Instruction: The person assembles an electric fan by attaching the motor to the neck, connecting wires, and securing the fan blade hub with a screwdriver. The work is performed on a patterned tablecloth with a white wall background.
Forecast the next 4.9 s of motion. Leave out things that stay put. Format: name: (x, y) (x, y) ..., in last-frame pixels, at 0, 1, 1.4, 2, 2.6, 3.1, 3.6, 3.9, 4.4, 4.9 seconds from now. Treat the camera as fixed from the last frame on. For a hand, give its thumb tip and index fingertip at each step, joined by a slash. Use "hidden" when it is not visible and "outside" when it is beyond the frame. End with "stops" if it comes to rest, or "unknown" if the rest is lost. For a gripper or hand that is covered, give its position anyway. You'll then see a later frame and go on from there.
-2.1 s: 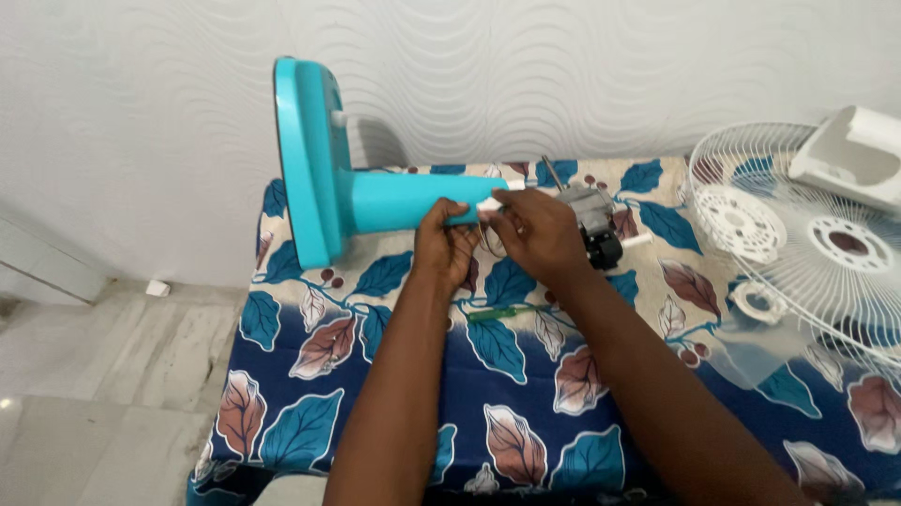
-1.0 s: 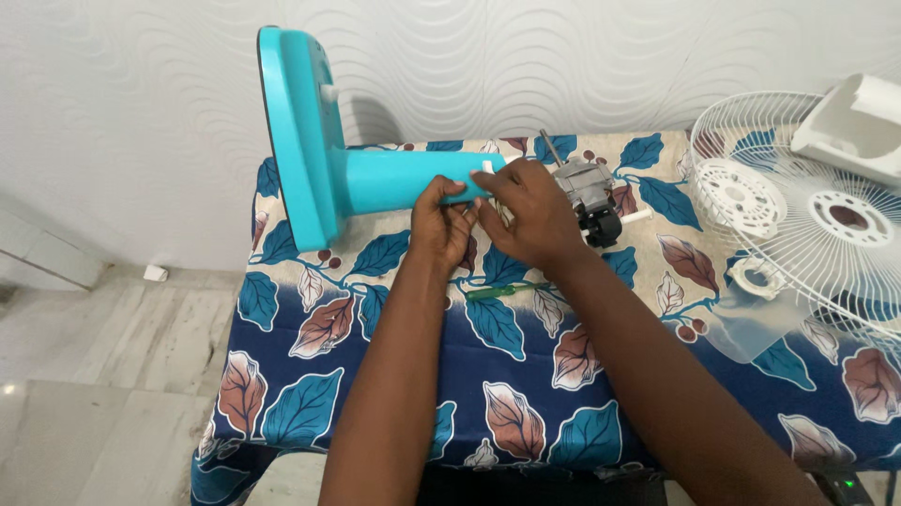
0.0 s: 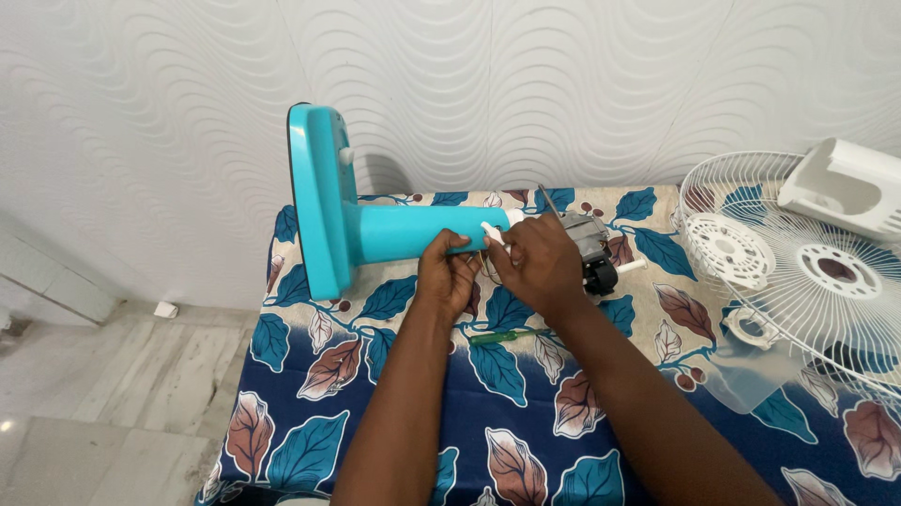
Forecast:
right hand: (489, 242)/(507, 244) (482, 240)/(504, 236) (496, 219)/(496, 259) (480, 245)/(502, 228) (496, 221)/(501, 252) (476, 244)/(505, 235) (498, 229)/(487, 256) (493, 227)/(503, 250) (484, 231)/(500, 255) (491, 231)/(501, 246)

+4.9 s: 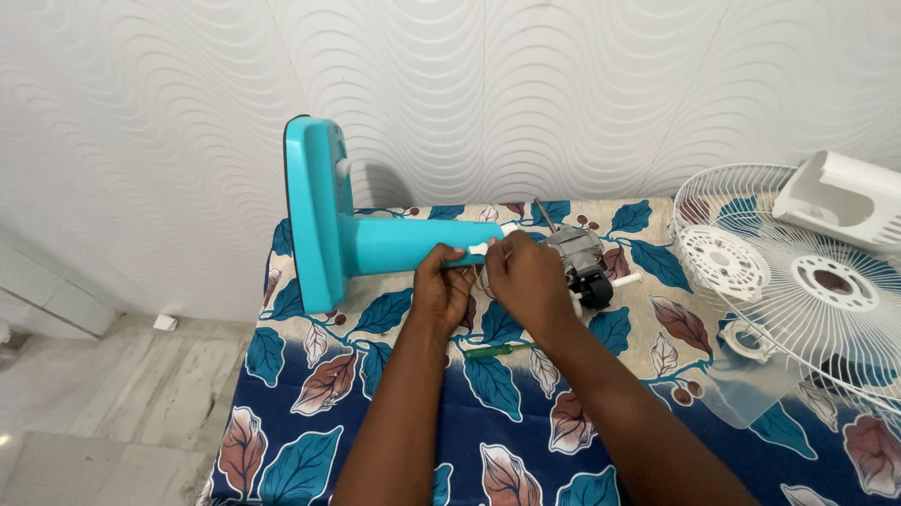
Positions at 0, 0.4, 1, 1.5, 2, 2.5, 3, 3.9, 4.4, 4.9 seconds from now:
left hand: (456, 251)/(456, 244) (459, 252)/(458, 246) (457, 246)/(452, 244) (459, 249)/(462, 243) (458, 250)/(455, 244) (457, 248)/(458, 244) (456, 250)/(456, 240) (460, 249)/(456, 241) (460, 247)/(456, 236) (452, 232)/(452, 223)
right hand: (488, 243)/(498, 258) (480, 240)/(494, 265) (479, 260)/(502, 243) (494, 243)/(485, 276) (474, 254)/(499, 257) (495, 242)/(483, 268) (482, 243)/(503, 263) (538, 214)/(552, 225) (545, 235)/(584, 227) (568, 224)/(579, 208)

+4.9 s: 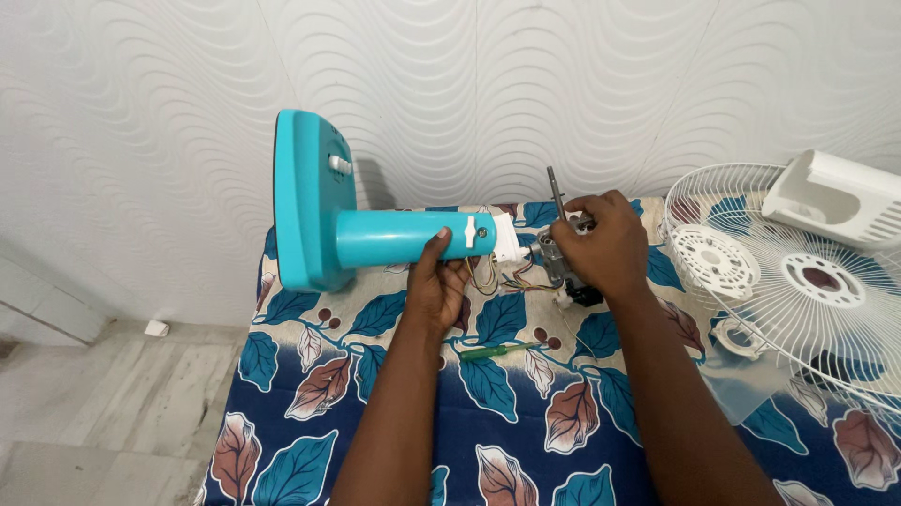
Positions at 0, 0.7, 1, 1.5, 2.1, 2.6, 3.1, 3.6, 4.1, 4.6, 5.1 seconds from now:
metal fan motor: (567, 259) (573, 263) (575, 265) (578, 259) (576, 253) (576, 253) (590, 257) (583, 262) (583, 261) (572, 260) (574, 261)
left hand: (444, 233)/(444, 224) (454, 231)/(456, 235) (452, 234)/(452, 230) (441, 251)/(441, 220) (430, 238)/(435, 217) (432, 236)/(431, 227) (442, 238)/(447, 232) (444, 235)/(443, 231) (444, 234)/(438, 232) (431, 233)/(431, 228) (422, 228)/(434, 240)
right hand: (559, 224)/(570, 208) (580, 240)/(569, 219) (584, 244)/(575, 222) (581, 248)/(583, 222) (569, 248)/(582, 215) (564, 244)/(578, 217) (582, 238)/(595, 223) (587, 240)/(593, 231) (588, 241)/(591, 230) (601, 225)/(586, 228) (597, 233)/(584, 227)

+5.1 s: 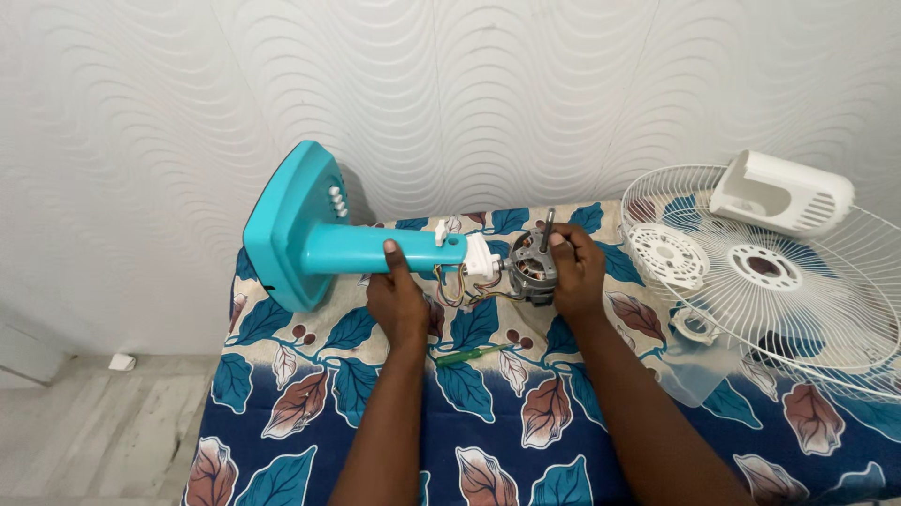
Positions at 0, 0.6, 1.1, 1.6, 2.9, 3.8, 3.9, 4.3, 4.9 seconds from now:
round white perforated motor cover: (667, 254) (667, 254) (667, 254) (667, 254) (684, 208) (561, 208) (563, 207) (542, 223) (539, 239)
left hand: (389, 240)/(403, 251) (491, 280)/(474, 289) (549, 286)/(523, 239) (548, 304)/(528, 240) (548, 304)/(525, 239) (538, 300)/(515, 246) (536, 300)/(516, 245) (533, 298)/(505, 244) (542, 295)/(500, 231)
right hand: (555, 236)/(543, 231) (568, 235)/(554, 226) (570, 238)/(554, 230) (570, 235)/(563, 226) (687, 219)/(702, 197) (532, 248)/(530, 239) (540, 247)/(526, 237) (526, 252)/(517, 237) (554, 251)/(566, 206)

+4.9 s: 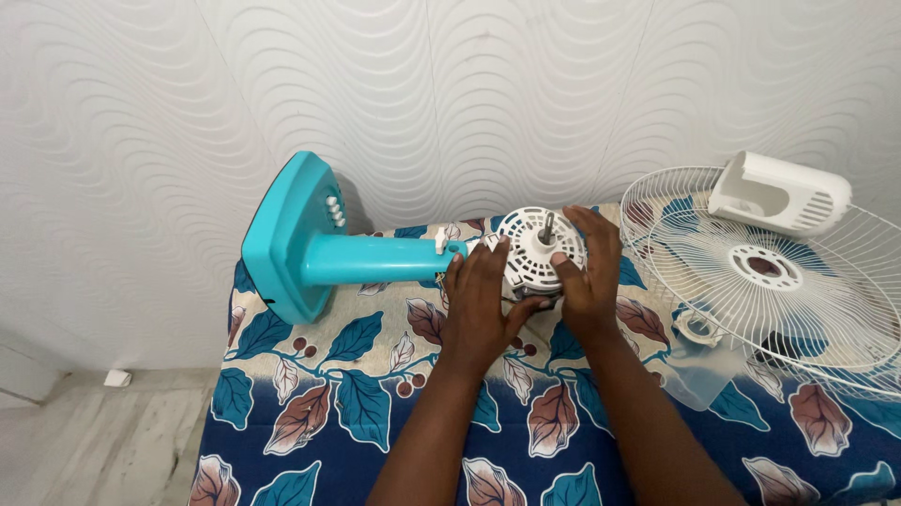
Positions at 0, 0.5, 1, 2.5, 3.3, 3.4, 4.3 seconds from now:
left hand: (544, 303)/(501, 240) (547, 303)/(518, 252) (545, 301)/(508, 250) (502, 285)/(508, 249) (364, 367)/(356, 354) (354, 382)/(346, 371) (533, 270)/(535, 257)
right hand: (556, 259)/(567, 213) (572, 249)/(571, 227) (573, 253)/(574, 230) (569, 263)/(573, 231) stops

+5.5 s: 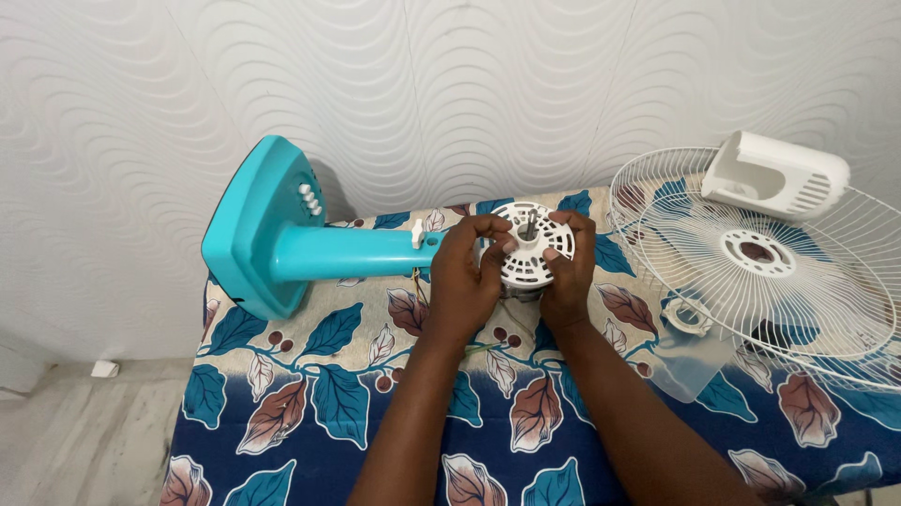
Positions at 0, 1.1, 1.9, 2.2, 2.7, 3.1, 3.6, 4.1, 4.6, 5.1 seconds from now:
left hand: (513, 242)/(505, 226) (512, 242)/(504, 226) (510, 242)/(504, 225) (515, 245)/(507, 232) (515, 242)/(514, 231) (517, 243)/(517, 231) (542, 257)/(534, 245) (537, 264)/(542, 244) (536, 261)/(534, 246) (531, 256)/(531, 241)
right hand: (552, 252)/(555, 218) (568, 238)/(554, 209) (549, 250)/(556, 210) (551, 256)/(556, 208) (533, 264)/(545, 202) (522, 296)/(540, 225) (525, 296)/(544, 224) (525, 300)/(543, 226) (530, 298)/(543, 222) (534, 290)/(540, 228)

